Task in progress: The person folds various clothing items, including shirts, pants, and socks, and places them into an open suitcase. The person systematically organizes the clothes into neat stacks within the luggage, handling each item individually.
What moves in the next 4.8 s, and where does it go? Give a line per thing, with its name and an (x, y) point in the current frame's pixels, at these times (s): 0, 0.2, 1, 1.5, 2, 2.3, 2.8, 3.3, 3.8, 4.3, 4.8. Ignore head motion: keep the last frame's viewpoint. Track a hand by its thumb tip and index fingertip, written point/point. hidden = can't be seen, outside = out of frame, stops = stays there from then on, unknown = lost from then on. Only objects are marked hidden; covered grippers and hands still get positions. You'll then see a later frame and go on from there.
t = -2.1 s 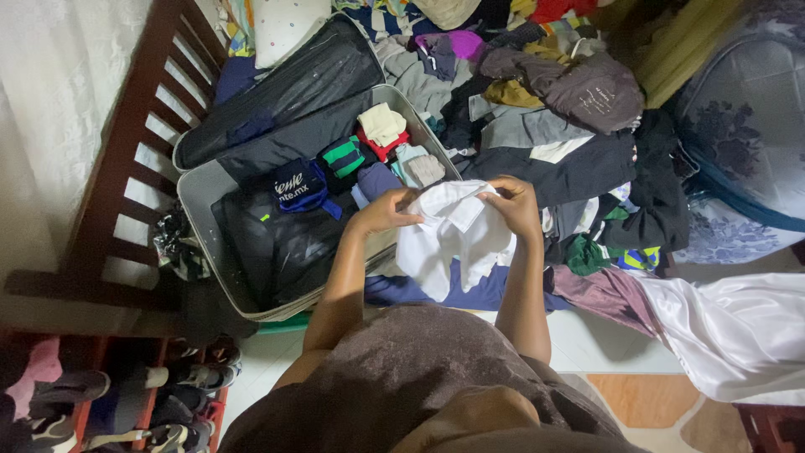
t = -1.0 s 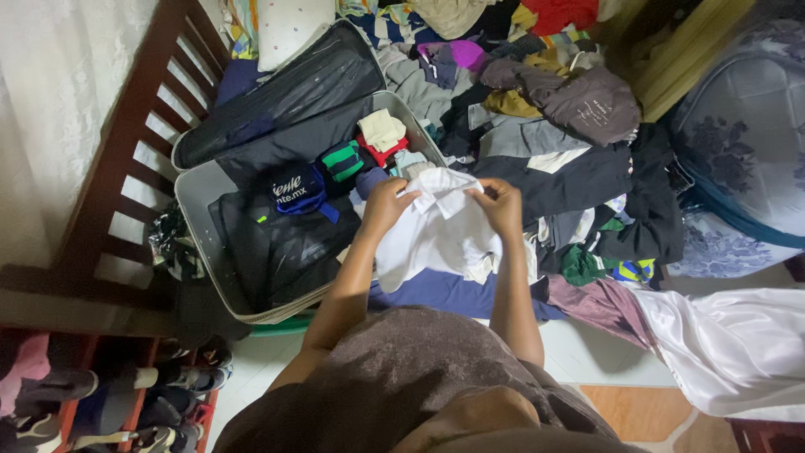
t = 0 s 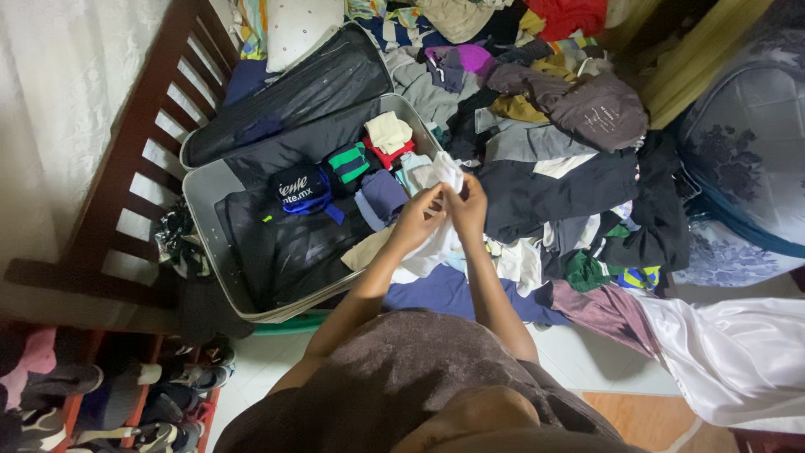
white collared shirt: (435, 224) (441, 217) (422, 222) (416, 222) (424, 222) (421, 227) (425, 230) (428, 227) (432, 226) (428, 234) (426, 231)
left hand: (443, 216)/(443, 188) (435, 195)/(434, 182) (431, 196)/(425, 191) (423, 199)/(424, 196) (423, 198)/(429, 193) (424, 197)/(429, 191) (427, 209)/(433, 207) (423, 196)/(431, 189) (424, 203)/(434, 199) (417, 206)/(428, 202) (416, 206)/(423, 205)
right hand: (446, 183)/(450, 176) (455, 185)/(456, 176) (440, 210)/(445, 180) (447, 207)/(455, 189) (458, 197)/(462, 181) (443, 207)/(453, 191) (465, 198)/(466, 194) (462, 194)/(474, 182) (463, 198)/(461, 196) (467, 201)/(464, 197) (467, 197)/(467, 187)

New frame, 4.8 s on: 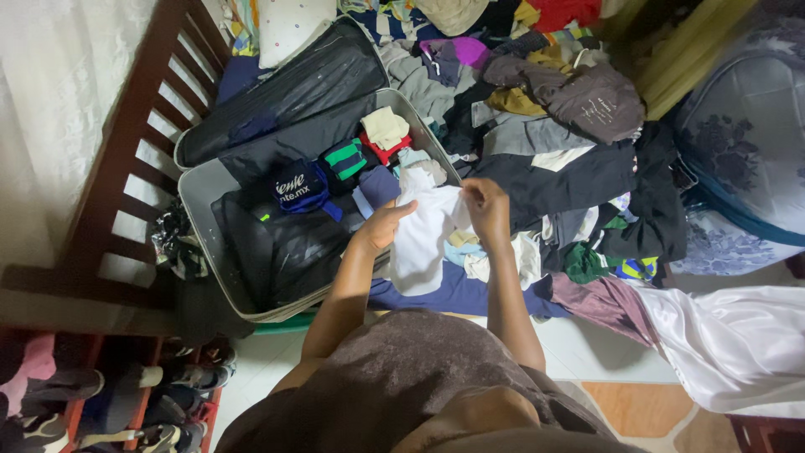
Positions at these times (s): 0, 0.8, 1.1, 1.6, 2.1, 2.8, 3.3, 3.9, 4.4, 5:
white collared shirt: (424, 228) (438, 218) (435, 217) (453, 194) (454, 183) (423, 187) (432, 184) (425, 200) (452, 188) (434, 192)
left hand: (414, 203)/(420, 202) (425, 194)/(441, 192) (437, 183)/(435, 183) (439, 204)/(426, 168) (435, 197)/(432, 180) (405, 188)/(408, 176) (434, 192)/(429, 170) (449, 222)/(449, 179) (436, 211)/(418, 177) (419, 200)/(423, 191)
right hand: (464, 193)/(465, 183) (446, 197)/(445, 185) (443, 208)/(437, 205) (468, 184)/(462, 181) (452, 191)/(448, 179) (451, 202)/(479, 177) (439, 199)/(447, 171) (470, 191)/(452, 182) (490, 190)/(470, 174) (460, 199)/(449, 191)

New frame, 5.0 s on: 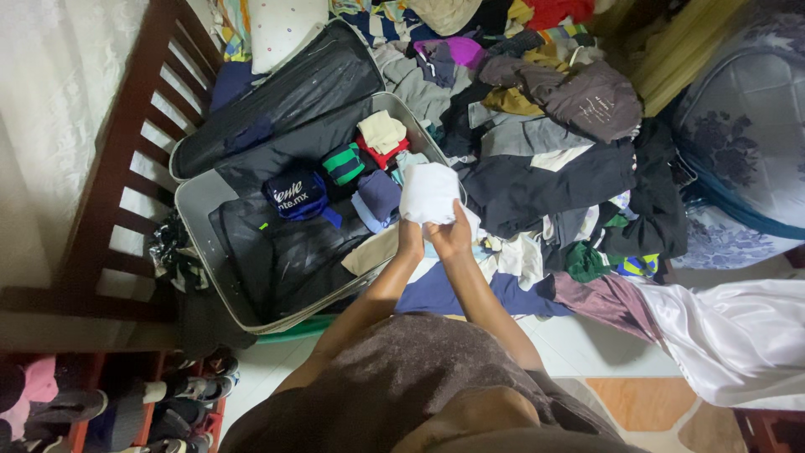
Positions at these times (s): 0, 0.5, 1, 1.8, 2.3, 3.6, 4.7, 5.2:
white collared shirt: (429, 194) (426, 189) (430, 186) (438, 193) (435, 197) (441, 200) (349, 173) (352, 160)
left hand: (414, 203)/(418, 193) (420, 202)/(424, 191) (435, 204)/(417, 178) (434, 206)/(403, 186) (421, 198)/(428, 193) (445, 207)/(447, 204) (354, 165)/(356, 166) (353, 148)/(357, 145)
right hand: (456, 200)/(444, 193) (437, 203)/(446, 179) (433, 202)/(446, 179) (454, 202)/(446, 191) (452, 204)/(441, 197) (474, 214)/(472, 204) (410, 259)/(410, 251) (401, 265)/(399, 261)

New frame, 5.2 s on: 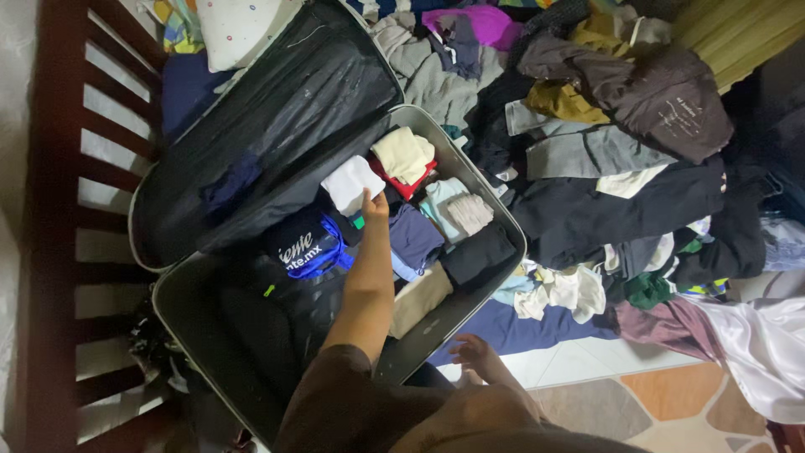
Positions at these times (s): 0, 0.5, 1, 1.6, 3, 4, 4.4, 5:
white collared shirt: (352, 185) (352, 182) (347, 183) (330, 180) stops
black shorts: (623, 208) (623, 208) (623, 208) (623, 208) (598, 191) (643, 200) (726, 230) (580, 293)
left hand: (358, 177)/(361, 169) (385, 187)/(368, 175) (379, 200)/(364, 179) (406, 259)/(413, 259) (507, 278)/(508, 276) (523, 276)/(521, 271) (548, 269)/(543, 258) (539, 299)/(537, 264)
right hand: (457, 347)/(450, 336) (443, 339)/(438, 329) (446, 335)/(436, 326) (446, 326)/(436, 311) (696, 187)/(708, 180) (748, 163)/(748, 163) outside (733, 292)/(710, 278)

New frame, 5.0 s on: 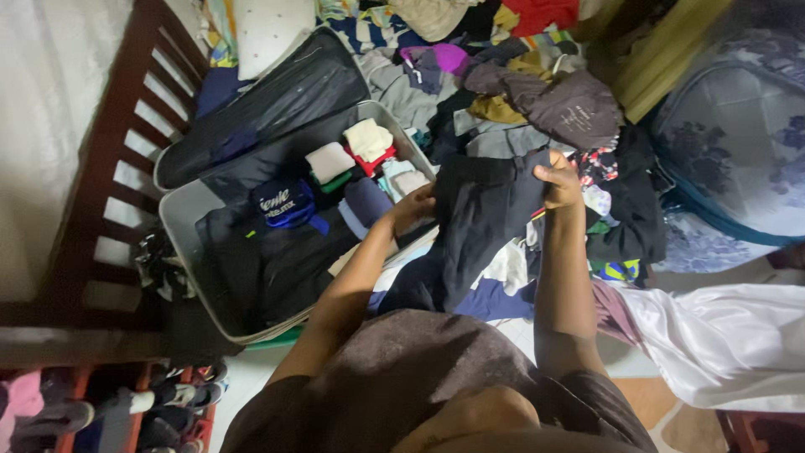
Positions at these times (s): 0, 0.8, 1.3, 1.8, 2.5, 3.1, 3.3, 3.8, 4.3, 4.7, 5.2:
black shorts: (478, 214) (450, 200) (446, 202) (442, 194) (443, 178) (434, 207) (431, 212) (448, 210) (440, 211) (432, 221) (428, 222)
left hand: (432, 199)/(443, 186) (401, 172)/(405, 173) (395, 174)/(386, 165) (386, 142)/(365, 149) (430, 197)/(429, 170) (424, 190)/(401, 150) (444, 213)/(409, 151) (461, 257)/(428, 181) (431, 224)/(414, 176) (402, 200)/(411, 194) (413, 198)/(391, 173)
right hand: (538, 170)/(529, 166) (497, 165)/(495, 164) (501, 171)/(499, 169) (526, 166)/(529, 166) (442, 187)/(453, 162) (457, 195)/(453, 179) (453, 198)/(447, 179) (463, 201)/(458, 177) (471, 197)/(464, 186) (457, 198)/(452, 188) (446, 208)/(434, 178)

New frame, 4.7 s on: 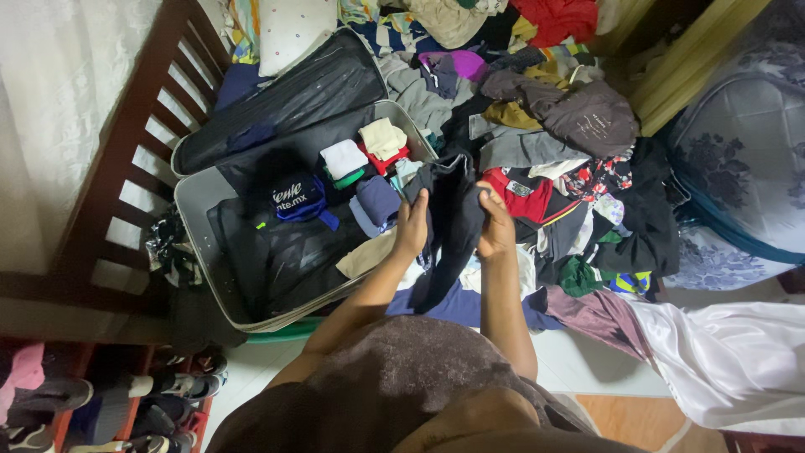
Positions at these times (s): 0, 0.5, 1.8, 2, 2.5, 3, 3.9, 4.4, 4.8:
black shorts: (452, 219) (450, 218) (452, 197) (461, 199) (460, 182) (470, 184) (471, 181) (470, 182) (484, 180)
left hand: (426, 193)/(434, 188) (438, 190)/(419, 164) (455, 210)/(459, 160) (465, 233)/(453, 168) (448, 210)/(443, 183) (458, 227)/(430, 186) (448, 224)/(442, 207) (429, 210)/(429, 199) (430, 204)/(427, 205)
right hand: (481, 194)/(476, 184) (472, 200)/(460, 172) (457, 195)/(481, 171) (490, 185)/(491, 165) (460, 190)/(472, 174) (495, 189)/(474, 176) (508, 186)/(491, 171) (497, 190)/(480, 176) (506, 186)/(490, 170)

